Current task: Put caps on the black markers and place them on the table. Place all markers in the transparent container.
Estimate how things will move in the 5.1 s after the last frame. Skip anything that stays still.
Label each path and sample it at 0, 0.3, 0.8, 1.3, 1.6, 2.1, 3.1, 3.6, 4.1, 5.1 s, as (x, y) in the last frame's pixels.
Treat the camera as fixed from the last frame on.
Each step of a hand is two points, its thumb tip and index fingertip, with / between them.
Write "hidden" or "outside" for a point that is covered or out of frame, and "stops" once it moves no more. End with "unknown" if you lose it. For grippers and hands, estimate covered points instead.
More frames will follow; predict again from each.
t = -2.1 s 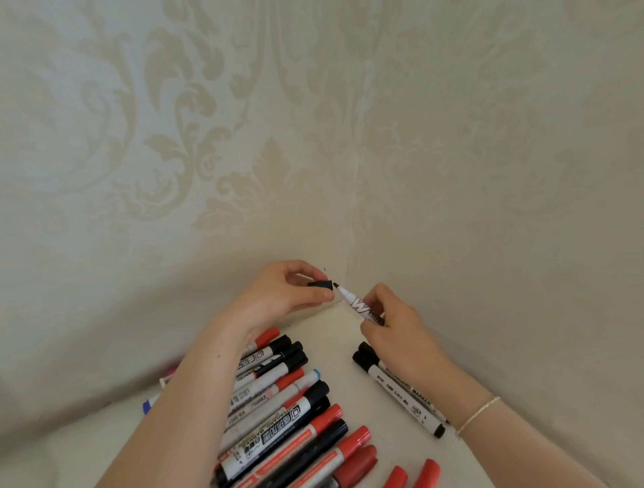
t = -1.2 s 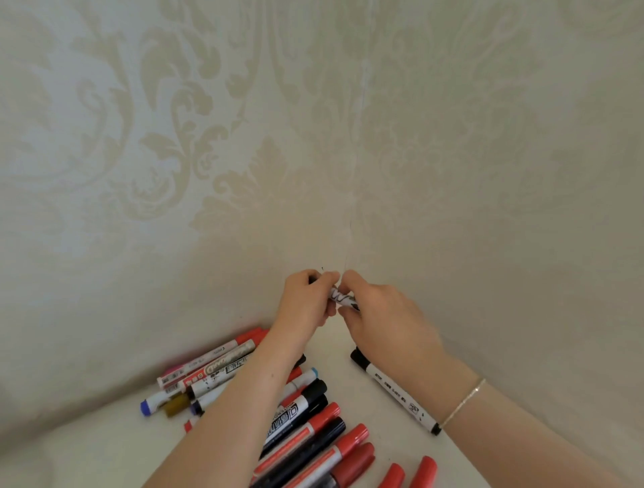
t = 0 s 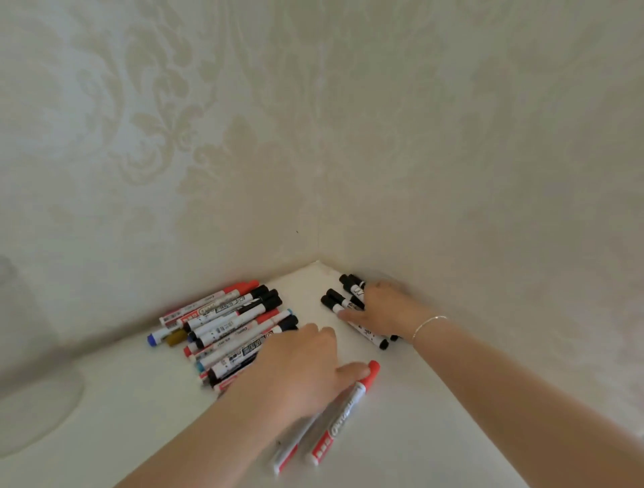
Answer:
transparent plastic container: (25, 367) (25, 367) (25, 367) (25, 367) (25, 367) (25, 367) (25, 367) (25, 367) (25, 367) (42, 324)
black marker cap: (347, 282) (349, 276) (352, 270) hidden hidden hidden hidden hidden hidden hidden
bunch of black-capped white markers: (356, 315) (365, 317) (364, 308) (317, 263) (281, 253) outside outside outside outside (36, 339)
pair of red-capped white markers: (322, 423) (354, 393) (339, 358) (281, 267) (250, 251) outside outside outside outside (2, 372)
left hand: (376, 358)/(329, 352) (369, 397)/(333, 354) (334, 360)/(328, 356) (285, 239)/(324, 260) (256, 225)/(297, 241) outside/(76, 88) outside outside outside (27, 415)/outside
right hand: (340, 310)/(367, 303) (350, 318)/(367, 306) (353, 304)/(359, 285) (289, 258)/(299, 253) (255, 242)/(265, 237) outside/(5, 84) outside outside outside (232, 302)/(198, 292)

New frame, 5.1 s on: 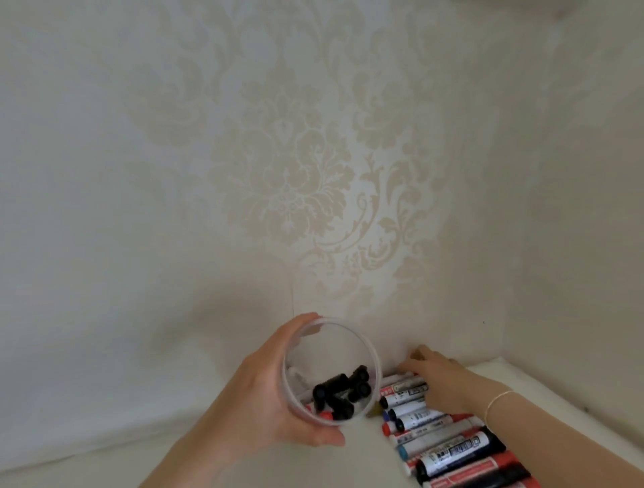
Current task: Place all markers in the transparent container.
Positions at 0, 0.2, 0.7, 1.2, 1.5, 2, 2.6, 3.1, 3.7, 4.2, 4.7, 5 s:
transparent plastic container: (328, 377) (323, 380) (339, 375) (339, 376) (340, 375) (346, 364) (342, 366) (346, 368) (355, 373) (359, 374) (358, 374) (353, 370)
bunch of black-capped white markers: (340, 392) (339, 381) (353, 376) (355, 377) (356, 375) (359, 374) (359, 372) (359, 374) (366, 382) (368, 381) (368, 381) (363, 376)
small bunch of red- and black-capped markers: (404, 387) (398, 387) (402, 391) (407, 388) (414, 355) (377, 342) (355, 359) (362, 356) (377, 361) (381, 362) (379, 361) (371, 359)
bunch of gold, blue, red and black markers: (413, 414) (413, 414) (413, 414) (413, 414) (413, 414) (413, 414) (413, 414) (413, 414) (423, 410) (425, 405) (434, 382) (411, 335)
left hand: (348, 460)/(324, 314) (349, 427)/(319, 316) (368, 417)/(334, 312) (370, 416)/(337, 311) (369, 415)/(332, 312) (384, 423)/(342, 301) (385, 416)/(340, 302) (389, 413)/(341, 305) (395, 430)/(360, 320) (396, 433)/(359, 317) (394, 431)/(360, 318) (390, 424)/(351, 314)
right hand: (429, 388)/(392, 368) (431, 395)/(393, 368) (434, 405)/(392, 373) (418, 399)/(400, 378) (418, 370)/(420, 363) (407, 355)/(400, 352) (348, 323)/(343, 316) (413, 311)/(404, 309) (439, 423)/(402, 382) (445, 418)/(416, 384) (445, 382)/(437, 373) (423, 346)/(416, 337)

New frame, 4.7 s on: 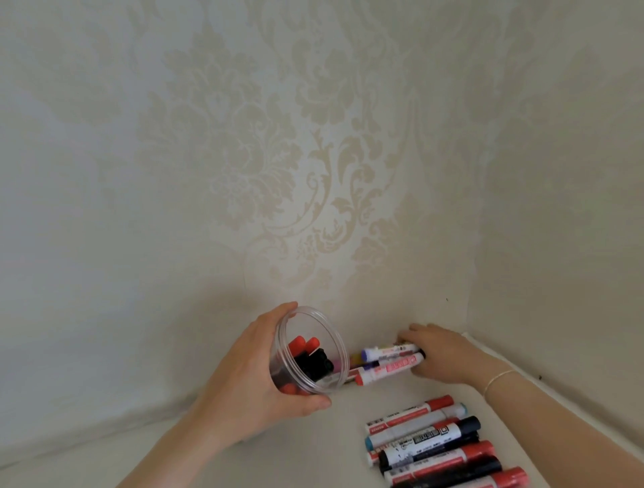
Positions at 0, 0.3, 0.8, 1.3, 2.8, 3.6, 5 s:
transparent plastic container: (303, 359) (298, 356) (298, 360) (284, 353) (300, 350) (296, 367) (295, 356)
small bunch of red- and black-capped markers: (305, 347) (300, 345) (297, 342) (293, 338) hidden (321, 365) (312, 354)
bunch of gold, blue, red and black markers: (389, 361) (353, 317) (307, 342) (278, 341) (294, 340) (295, 350) (275, 363)
left hand: (335, 414)/(303, 303) (332, 408)/(296, 299) (342, 414)/(309, 306) (322, 404)/(280, 300) (347, 408)/(299, 292) (339, 423)/(291, 300) (320, 412)/(278, 294)
right hand: (405, 360)/(398, 352) (376, 326)/(368, 318) (315, 343)/(297, 307) (302, 304)/(296, 302) (327, 335)/(310, 325) (323, 367)/(291, 319) (366, 376)/(360, 348)

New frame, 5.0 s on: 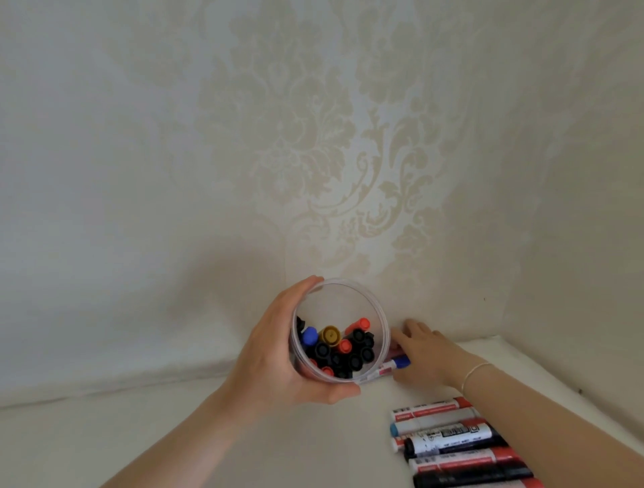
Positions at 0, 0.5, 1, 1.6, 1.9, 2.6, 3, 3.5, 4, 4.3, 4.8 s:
transparent plastic container: (337, 334) (335, 331) (335, 337) (340, 341) (345, 347) (328, 347) (329, 339) (328, 341) (335, 342) (328, 330) (337, 337)
bunch of gold, blue, red and black markers: (324, 337) (323, 338) (323, 342) (330, 343) (335, 347) (322, 337) (324, 331) (322, 332) (329, 335) (321, 331) (330, 332)
pink marker: hidden (395, 361) (403, 262) (385, 259) (356, 244) (337, 261) (327, 256) (318, 314) (323, 317) (326, 318) (319, 319)
white marker with blue cap: (382, 369) (403, 380) (450, 293) (447, 295) (402, 262) (334, 276) (329, 264) (329, 272) (328, 309) (302, 328) (319, 331)
left hand: (357, 391)/(326, 271) (355, 386)/(321, 273) (354, 393)/(324, 280) (368, 392)/(329, 270) (375, 394)/(332, 268) (361, 380)/(318, 262) (362, 375)/(317, 264) (361, 374)/(315, 267) (366, 382)/(313, 267) (366, 375)/(303, 266) (379, 372)/(322, 275)
right hand: (392, 365)/(388, 337) (415, 376)/(404, 356) (447, 303)/(436, 300) (387, 274)/(378, 285) (357, 261)/(342, 257) (316, 289)/(325, 275) (309, 275)/(307, 270) (319, 285)/(323, 282) (323, 311)/(312, 300) (339, 278)/(328, 279) (341, 305)/(319, 308)

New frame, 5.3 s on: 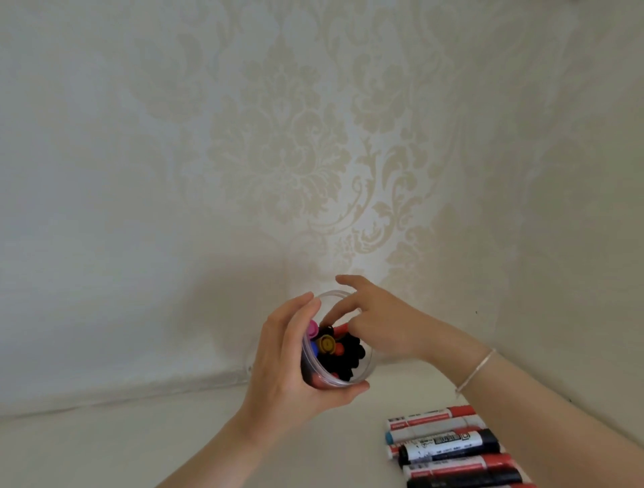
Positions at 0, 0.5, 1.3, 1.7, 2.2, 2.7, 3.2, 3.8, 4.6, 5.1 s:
transparent plastic container: (335, 345) (343, 352) (382, 357) (393, 377) (396, 378) (399, 382) (390, 372) (385, 363) (389, 366) (376, 362)
bunch of black-capped white markers: hidden hidden (393, 378) (401, 404) (402, 406) (405, 409) (397, 399) hidden hidden hidden
small bunch of red- and black-capped markers: hidden hidden (402, 361) (410, 381) (413, 383) (415, 385) hidden hidden hidden hidden
bunch of gold, blue, red and black markers: (324, 345) (334, 350) (374, 362) (381, 384) (383, 383) (385, 386) (377, 378) (374, 368) (378, 370) hidden
pink marker: (311, 328) (325, 334) (369, 347) (375, 365) (378, 365) (380, 367) (371, 360) (369, 355) hidden hidden
white marker with blue cap: hidden hidden (350, 353) (356, 370) (360, 370) (363, 372) (355, 366) (355, 359) hidden hidden
bunch of red, black and grey markers: (464, 476) (464, 476) (464, 476) (464, 476) outside (470, 482) (479, 351) (417, 352) (395, 341) (381, 342)
left hand: (369, 381)/(319, 291) (376, 389)/(327, 292) (406, 422)/(381, 303) (406, 449)/(388, 320) (408, 451)/(389, 320) (410, 457)/(394, 323) (402, 445)/(380, 316) (412, 434)/(370, 301) (425, 431)/(383, 298) (416, 419)/(374, 302)
right hand: (348, 323)/(314, 318) (340, 326)/(317, 326) (446, 321)/(421, 316) outside/(461, 421) outside/(472, 451) (514, 482)/(487, 474) (502, 381)/(496, 373) (475, 353)/(461, 347) (389, 348)/(404, 313) (391, 345)/(382, 329)

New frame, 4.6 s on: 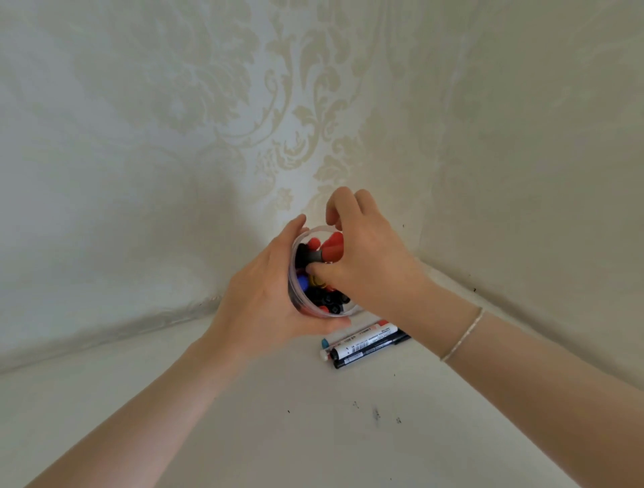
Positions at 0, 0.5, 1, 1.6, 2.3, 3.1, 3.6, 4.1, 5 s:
transparent plastic container: (317, 277) (304, 274) (307, 278) (301, 265) (308, 262) (304, 263) (305, 262) (304, 263) (310, 271)
bunch of gold, blue, red and black markers: (307, 282) hidden hidden (296, 274) (298, 272) (295, 272) (296, 272) (295, 273) (299, 279)
bunch of red, black and grey markers: (322, 251) (305, 251) (301, 249) (297, 246) (302, 244) (299, 243) (299, 242) (294, 244) (295, 248)
bunch of black, red and teal-tipped markers: (363, 343) (363, 343) (363, 343) (363, 343) (363, 343) (369, 333) (378, 325) (385, 320) (373, 328)
left hand: (354, 328)/(307, 209) (344, 318)/(299, 215) (349, 329)/(308, 218) (331, 317)/(287, 216) (329, 321)/(293, 220) (330, 321)/(288, 216) (335, 324)/(289, 216) (329, 318)/(287, 218) (331, 330)/(295, 225)
right hand: (317, 259)/(330, 221) (317, 255)/(308, 240) (298, 253)/(290, 261) (334, 231)/(318, 229) (402, 346)/(374, 307) (400, 344)/(386, 324) (416, 341)/(403, 326) (394, 302)/(399, 325) (389, 319)/(381, 314)

